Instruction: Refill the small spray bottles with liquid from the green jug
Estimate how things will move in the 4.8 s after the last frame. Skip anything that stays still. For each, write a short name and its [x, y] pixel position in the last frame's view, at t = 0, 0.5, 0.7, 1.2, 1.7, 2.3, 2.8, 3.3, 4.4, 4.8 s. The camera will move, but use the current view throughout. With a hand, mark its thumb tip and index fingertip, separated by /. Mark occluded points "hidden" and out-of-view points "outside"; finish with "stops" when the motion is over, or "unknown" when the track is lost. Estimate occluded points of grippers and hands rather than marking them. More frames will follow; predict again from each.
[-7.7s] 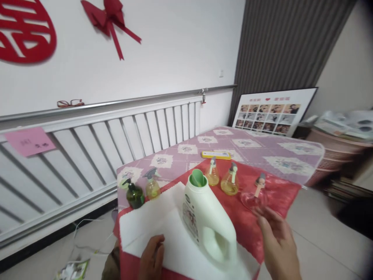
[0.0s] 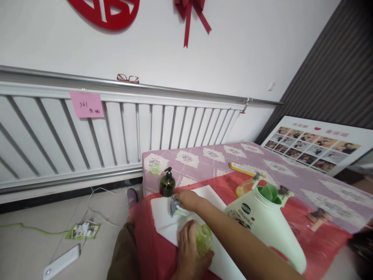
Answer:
pale green detergent jug: [265, 229] [265, 229] [265, 229] [258, 238] [295, 256] outside outside outside outside outside
right hand: [175, 204]/[174, 200] [228, 224]/[223, 213] [310, 264]/[310, 250] [276, 249]/[276, 248] [301, 237]/[295, 233] [296, 258]/[291, 253] [287, 258]/[288, 254] [282, 255]/[291, 253] [281, 251]/[288, 247] [282, 253]/[291, 249]

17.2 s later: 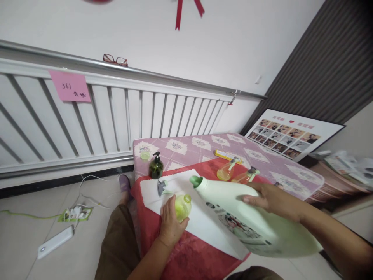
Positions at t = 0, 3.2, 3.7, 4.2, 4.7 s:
grey trigger spray head: [161, 187] [162, 193] [171, 205] [188, 230] [218, 176]
left hand: [182, 218]/[174, 196] [157, 189]/[158, 188] [161, 196]/[159, 194] [182, 209]/[184, 205] [182, 215]/[173, 192]

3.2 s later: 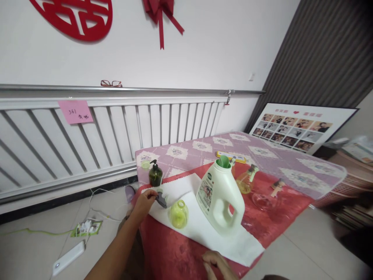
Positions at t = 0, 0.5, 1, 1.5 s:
grey trigger spray head: [161, 200] [164, 209] [178, 231] [203, 176]
left hand: [156, 196]/[157, 195] [154, 201]/[154, 200] [171, 211]/[173, 208] [180, 220]/[171, 198]

